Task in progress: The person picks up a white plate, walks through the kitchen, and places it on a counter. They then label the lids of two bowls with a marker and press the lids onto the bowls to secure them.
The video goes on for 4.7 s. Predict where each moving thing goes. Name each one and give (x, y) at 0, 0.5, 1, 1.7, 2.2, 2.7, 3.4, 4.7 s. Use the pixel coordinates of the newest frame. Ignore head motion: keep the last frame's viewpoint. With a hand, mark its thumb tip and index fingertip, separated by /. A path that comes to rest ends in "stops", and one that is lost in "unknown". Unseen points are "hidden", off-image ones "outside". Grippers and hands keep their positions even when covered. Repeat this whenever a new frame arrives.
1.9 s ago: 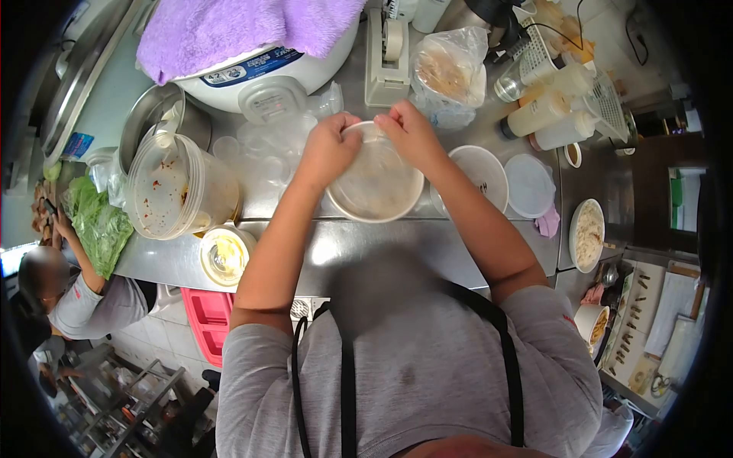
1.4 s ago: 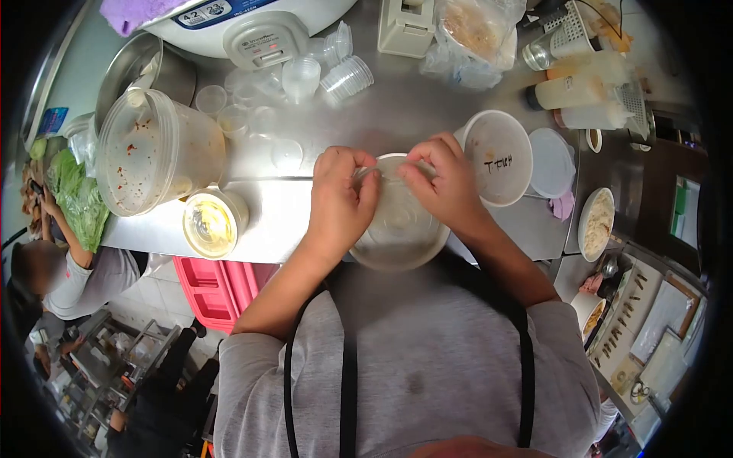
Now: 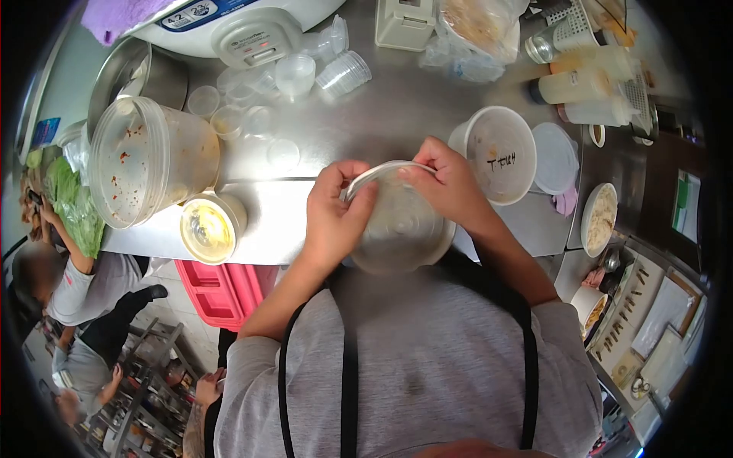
white paper bowl with clear lid: (399, 218) (399, 221) (397, 218) (401, 221) (400, 219) (400, 219) (400, 221) (399, 156)
left hand: (373, 186)/(370, 175) (367, 192)/(365, 182) (366, 187)/(371, 176) (372, 187)/(378, 172) (368, 193)/(364, 182) (368, 189)/(365, 188) (370, 187)/(371, 180) (349, 120)/(363, 105)
right hand: (403, 172)/(419, 171) (385, 178)/(391, 165) (401, 179)/(420, 163) (400, 180)/(417, 172) (399, 174)/(417, 173) (398, 172)/(404, 166) (398, 175)/(401, 171) (432, 1)/(432, 9)

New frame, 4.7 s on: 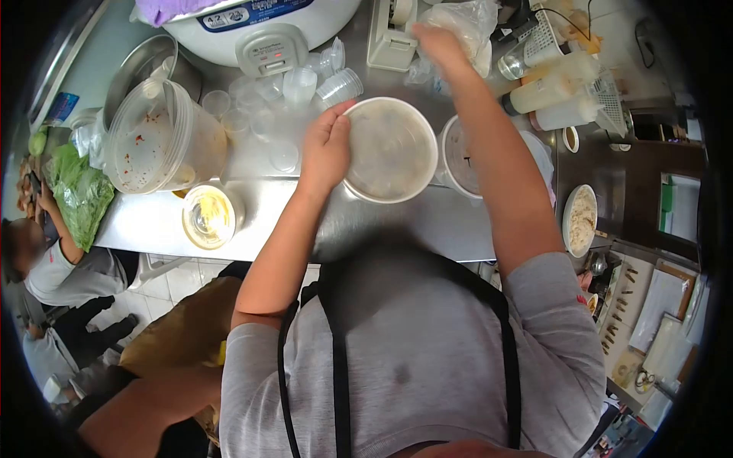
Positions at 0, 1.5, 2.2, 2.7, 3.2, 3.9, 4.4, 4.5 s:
left hand: (345, 118)/(356, 108) (324, 87)/(322, 93) (353, 125)/(355, 109) (375, 190)/(345, 161) (393, 42)/(381, 51) (389, 49)/(379, 46) (347, 94)/(343, 98) (355, 109)/(350, 110)
right hand: (414, 26)/(415, 34) (431, 217)/(429, 224) (442, 201)/(422, 168) (405, 26)/(412, 35) (425, 177)/(429, 179) (424, 204)/(425, 207) (404, 238)/(409, 239) (397, 221)/(401, 224)

